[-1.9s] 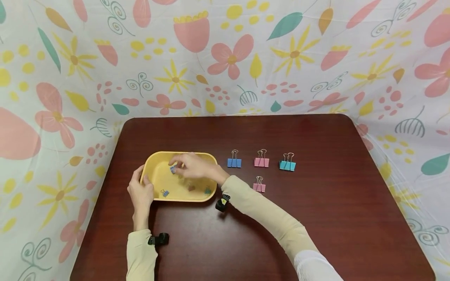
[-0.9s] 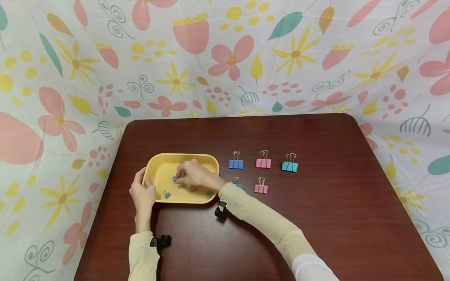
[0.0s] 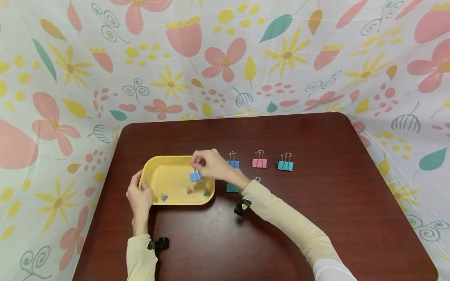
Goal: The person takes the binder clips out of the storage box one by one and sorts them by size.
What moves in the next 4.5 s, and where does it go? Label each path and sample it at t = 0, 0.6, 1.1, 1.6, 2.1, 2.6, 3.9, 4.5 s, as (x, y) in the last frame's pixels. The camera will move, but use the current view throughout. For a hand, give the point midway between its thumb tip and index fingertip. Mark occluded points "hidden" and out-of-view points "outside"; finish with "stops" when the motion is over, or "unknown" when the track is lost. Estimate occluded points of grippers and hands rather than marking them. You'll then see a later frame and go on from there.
medium blue binder clip: (196, 176) (227, 170) (253, 168) (278, 179) (289, 188) stops
right hand: (200, 166) (231, 158) (258, 158) (285, 167) (297, 177) (294, 176) (204, 169) (191, 196)

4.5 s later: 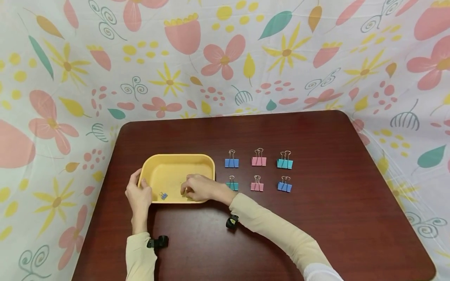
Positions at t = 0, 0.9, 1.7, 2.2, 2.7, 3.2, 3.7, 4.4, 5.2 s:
small pink binder clip: (188, 192) (187, 181) (226, 180) (232, 195) (231, 204) stops
right hand: (191, 195) (193, 180) (232, 177) (238, 192) (238, 200) (235, 197) (218, 178) (212, 189) (213, 186)

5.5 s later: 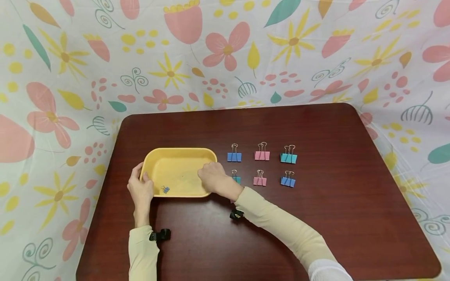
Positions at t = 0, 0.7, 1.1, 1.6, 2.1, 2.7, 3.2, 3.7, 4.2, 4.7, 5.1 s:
small teal binder clip: hidden (201, 184) (216, 169) (242, 172) (259, 190) (258, 199) stops
right hand: (215, 180) (207, 179) (223, 164) (249, 168) (265, 186) (264, 195) (242, 175) (205, 164) (177, 166) (168, 183) (171, 192)

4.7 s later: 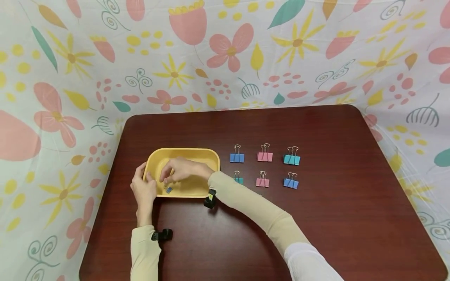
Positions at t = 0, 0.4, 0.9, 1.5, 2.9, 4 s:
small blue binder clip: (169, 190) (169, 190) (173, 183) (201, 164) (274, 165) (291, 205)
right hand: (171, 183) (173, 192) (179, 181) (207, 160) (282, 162) (299, 202)

